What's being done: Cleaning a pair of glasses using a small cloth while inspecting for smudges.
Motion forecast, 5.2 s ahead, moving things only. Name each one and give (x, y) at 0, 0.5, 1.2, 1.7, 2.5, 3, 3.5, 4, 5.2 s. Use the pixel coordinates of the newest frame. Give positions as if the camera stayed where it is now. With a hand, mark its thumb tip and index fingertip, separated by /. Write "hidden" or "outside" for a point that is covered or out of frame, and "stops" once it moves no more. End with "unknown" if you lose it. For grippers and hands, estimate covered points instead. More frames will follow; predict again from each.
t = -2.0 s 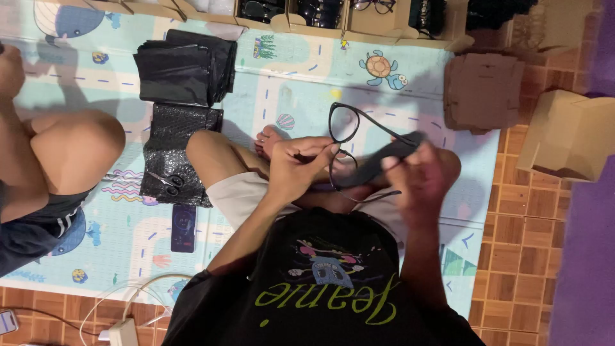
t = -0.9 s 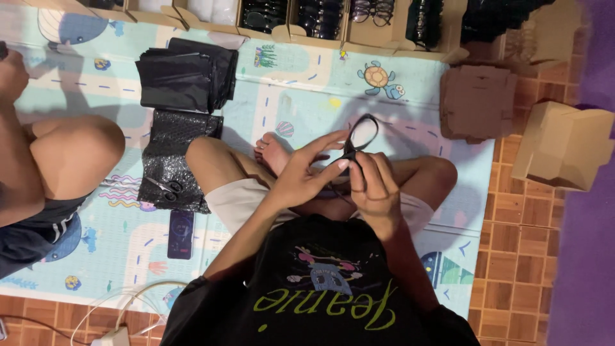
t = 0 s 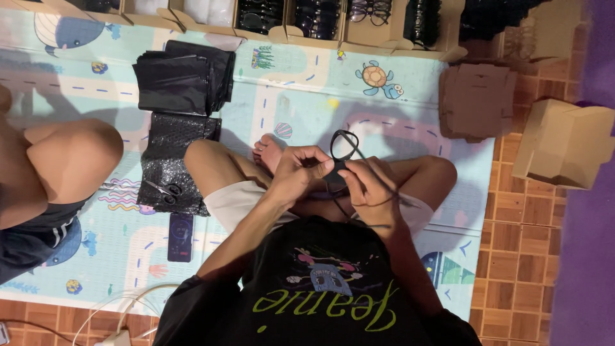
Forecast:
black-framed glasses: (341, 163) (351, 188) (330, 154) (334, 131) (341, 134) (332, 141) (329, 146) (329, 143) (321, 134)
small dark cleaning cloth: (335, 175) (336, 199) (320, 157) (324, 138) (331, 141) (329, 165) (327, 162) (330, 164) (324, 154)
left hand: (333, 164)/(331, 167) (339, 186)/(332, 188) (314, 149)/(316, 153) (316, 159)/(319, 143) (323, 148)/(326, 142) (326, 154)/(312, 136) (320, 151)/(299, 139) (324, 152)/(305, 134) (311, 146)/(288, 142)
right hand: (344, 170)/(349, 164) (356, 199)/(358, 150) (327, 167)/(347, 147) (342, 151)/(342, 149) (356, 145)/(331, 158) (345, 155)/(327, 176) (342, 160)/(327, 171) (346, 157)/(332, 166) (355, 160)/(324, 166)

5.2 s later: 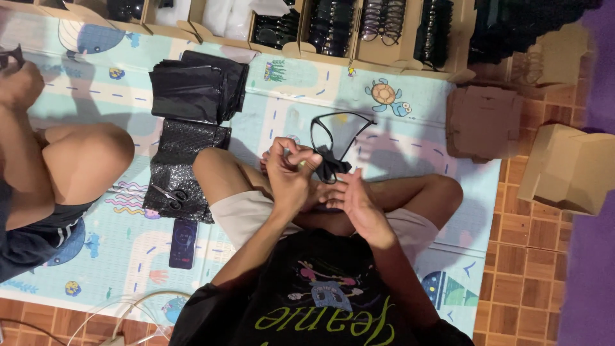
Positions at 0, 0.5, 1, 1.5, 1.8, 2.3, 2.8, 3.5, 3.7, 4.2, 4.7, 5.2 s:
black-framed glasses: (329, 146) (330, 152) (341, 168) (347, 170) (350, 170) (357, 169) (355, 182) (354, 182) (355, 181) (340, 189) (345, 187) (355, 173)
small dark cleaning cloth: (332, 165) (322, 170) (329, 187) (332, 185) (327, 177) (324, 164) (316, 192) (315, 196) (313, 195) (327, 206) (329, 204) (308, 193)
left hand: (319, 157)/(297, 152) (318, 159)/(298, 163) (322, 180)/(327, 176) (334, 176)/(331, 171) (329, 171)/(319, 163) (316, 163)/(313, 151) (317, 179)/(306, 162) (315, 179)/(305, 164) (314, 179)/(305, 163) (338, 197)/(333, 173) (336, 192)/(330, 171) (314, 176)/(306, 159)
right hand: (361, 172)/(330, 177) (381, 172)/(388, 152) (347, 191)/(350, 153) (356, 187)/(364, 162) (361, 183)/(369, 160) (369, 182)/(381, 156) (364, 193)/(373, 165) (365, 194)/(368, 168) (368, 196)/(371, 169) (341, 219)/(340, 168) (354, 202)/(357, 178) (379, 190)/(388, 165)

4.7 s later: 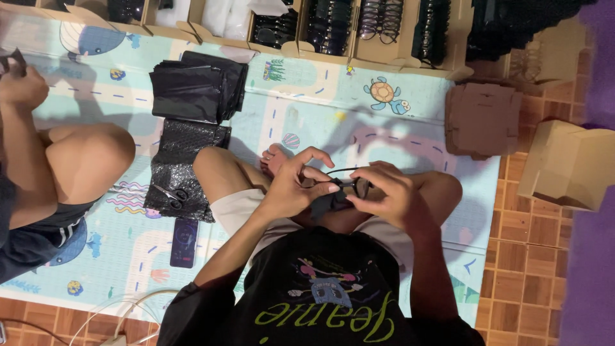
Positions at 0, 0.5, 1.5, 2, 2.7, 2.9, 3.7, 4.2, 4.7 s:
black-framed glasses: (344, 185) (354, 170) (362, 172) (346, 179) (350, 172) (353, 159) (363, 168) (398, 175) (420, 172)
small dark cleaning cloth: (328, 201) (307, 190) (342, 176) (339, 186) (322, 189) (325, 189) (323, 171) (310, 177) (296, 184)
left hand: (335, 189)/(329, 168) (313, 173)/(305, 156) (330, 163)/(344, 150) (340, 182)/(344, 156) (320, 186)/(319, 162) (322, 190)/(322, 176) (318, 199)/(330, 188) (305, 201)/(321, 189) (285, 180)/(295, 174)
right hand: (353, 200)/(356, 175) (378, 187)/(387, 161) (354, 187)/(367, 153) (343, 197)/(353, 163) (367, 192)/(375, 149) (374, 170)/(379, 149) (373, 167)/(373, 148) (409, 168)/(403, 154) (435, 164)/(427, 147)

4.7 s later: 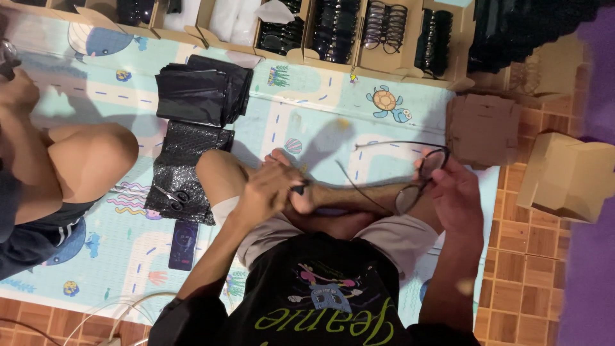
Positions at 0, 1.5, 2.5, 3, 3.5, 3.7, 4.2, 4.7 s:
black-framed glasses: (419, 181) (351, 200) (367, 211) (385, 218) (382, 213) (377, 210) (354, 212) (369, 205)
small dark cleaning cloth: (298, 189) (347, 188) (315, 160) (319, 178) (321, 166) (334, 178) (345, 200) (324, 161)
left hand: (287, 186)/(298, 180) (335, 191)/(343, 175) (306, 171)/(307, 164) (303, 173)/(305, 166) (305, 171)/(306, 162) (316, 181)/(322, 173) (341, 196)/(347, 184) (303, 158)/(309, 160)
right hand: (434, 173)/(426, 156) (349, 205)/(351, 177) (373, 211)/(373, 183) (394, 211)/(388, 195) (389, 207)/(386, 185) (383, 207)/(381, 183) (350, 217)/(352, 187) (367, 200)/(375, 175)

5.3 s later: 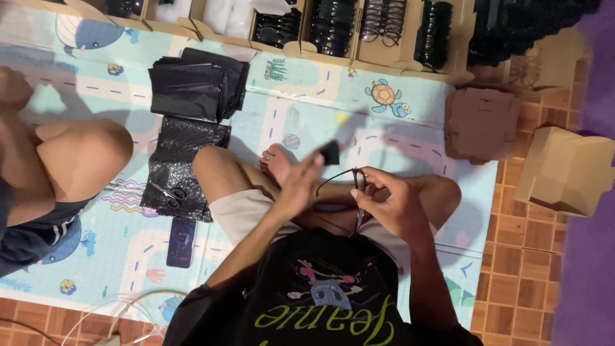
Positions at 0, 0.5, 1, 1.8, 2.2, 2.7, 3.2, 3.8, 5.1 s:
black-framed glasses: (357, 199) (359, 200) (348, 198) (377, 214) (354, 215) (366, 205) (372, 199) (353, 204) (389, 216)
small dark cleaning cloth: (329, 153) (346, 176) (336, 171) (319, 158) (343, 183) (340, 208) (337, 200) (333, 202) (315, 214)
left hand: (320, 160)/(327, 151) (336, 179)/(350, 163) (337, 185)/(341, 167) (308, 174)/(311, 158) (325, 196)/(341, 169) (337, 206)/(335, 200) (332, 199)/(335, 185) (343, 214)/(336, 191) (325, 216)/(315, 200)
right hand: (355, 195)/(363, 170) (355, 194)/(361, 168) (344, 201)/(352, 174) (383, 206)/(379, 182) (354, 209)/(353, 188) (366, 222)/(357, 188) (372, 219)/(373, 183) (350, 218)/(347, 189) (407, 232)/(400, 204)

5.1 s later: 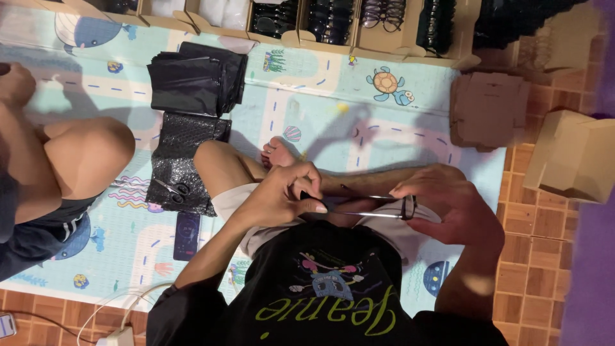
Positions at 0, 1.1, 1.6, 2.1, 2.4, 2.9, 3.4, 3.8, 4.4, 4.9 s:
black-framed glasses: (389, 208) (344, 179) (344, 158) (346, 157) (341, 170) (341, 203) (340, 224) (326, 223) (335, 212) (330, 210)
small dark cleaning cloth: (313, 207) (304, 146) (334, 162) (341, 169) (319, 149) (299, 162) (316, 161) (344, 166) (341, 183) (325, 142)
left hand: (324, 209)/(313, 193) (288, 136)/(282, 142) (322, 156)/(307, 153) (332, 163)/(308, 152) (306, 140)/(286, 132) (286, 149)/(273, 131) (306, 155)/(286, 144) (331, 162)/(312, 147) (340, 181)/(328, 169) (313, 135)/(282, 129)
right hand: (408, 224)/(400, 195) (345, 193)/(348, 175) (341, 179)/(354, 159) (344, 177)/(355, 157) (335, 186)/(343, 172) (349, 215)/(346, 193) (357, 203)/(333, 196) (344, 200)/(321, 198) (351, 193)/(323, 193) (344, 193)/(319, 196)

